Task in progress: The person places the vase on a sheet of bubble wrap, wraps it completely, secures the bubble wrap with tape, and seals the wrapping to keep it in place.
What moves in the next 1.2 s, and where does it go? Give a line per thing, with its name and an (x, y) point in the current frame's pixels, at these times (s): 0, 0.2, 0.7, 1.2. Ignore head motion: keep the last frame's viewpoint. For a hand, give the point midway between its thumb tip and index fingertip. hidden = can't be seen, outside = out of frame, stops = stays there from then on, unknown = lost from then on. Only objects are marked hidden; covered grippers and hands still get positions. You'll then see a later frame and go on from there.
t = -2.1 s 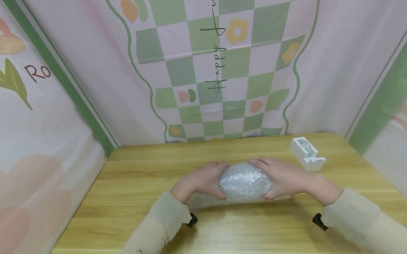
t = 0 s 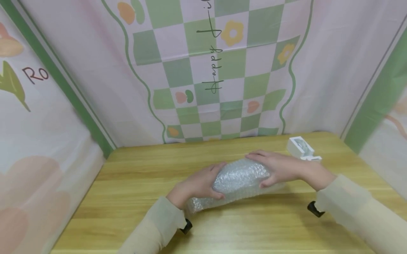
right hand: (260, 170) (260, 169) (262, 169) (273, 169)

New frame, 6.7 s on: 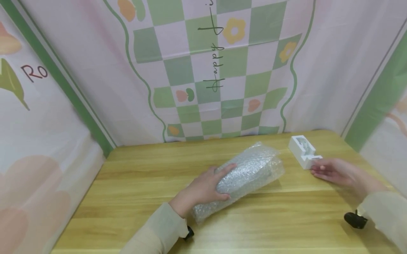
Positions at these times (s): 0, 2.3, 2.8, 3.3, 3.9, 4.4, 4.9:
piece of clear tape: hidden (313, 165) (313, 168) (302, 171) (287, 176) (263, 177) (248, 177)
right hand: (322, 164) (324, 167) (327, 172) unknown

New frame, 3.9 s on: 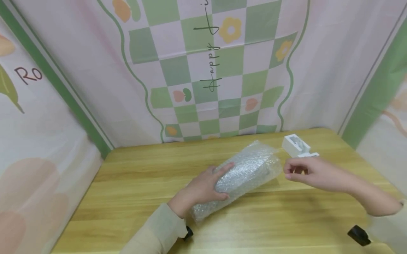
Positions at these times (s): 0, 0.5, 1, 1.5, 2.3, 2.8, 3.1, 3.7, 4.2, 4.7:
piece of clear tape: (285, 174) (261, 176) (247, 176) (249, 176) (246, 176) (249, 177) (247, 174) (248, 175) hidden hidden
right hand: (296, 177) (271, 177) (256, 178) (258, 179) (260, 180) (262, 180) (255, 175) (256, 176) (269, 187) (266, 188)

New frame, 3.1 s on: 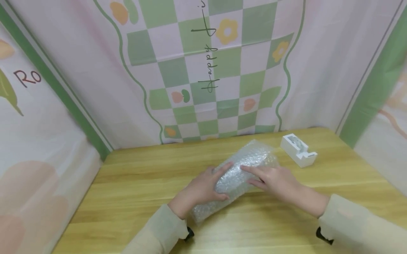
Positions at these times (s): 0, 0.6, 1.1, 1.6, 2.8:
bubble-wrapped vase: (235, 178) (235, 178) (236, 178) (235, 177) (230, 185)
right hand: (253, 175) (254, 175) (267, 187) (264, 188) (257, 184)

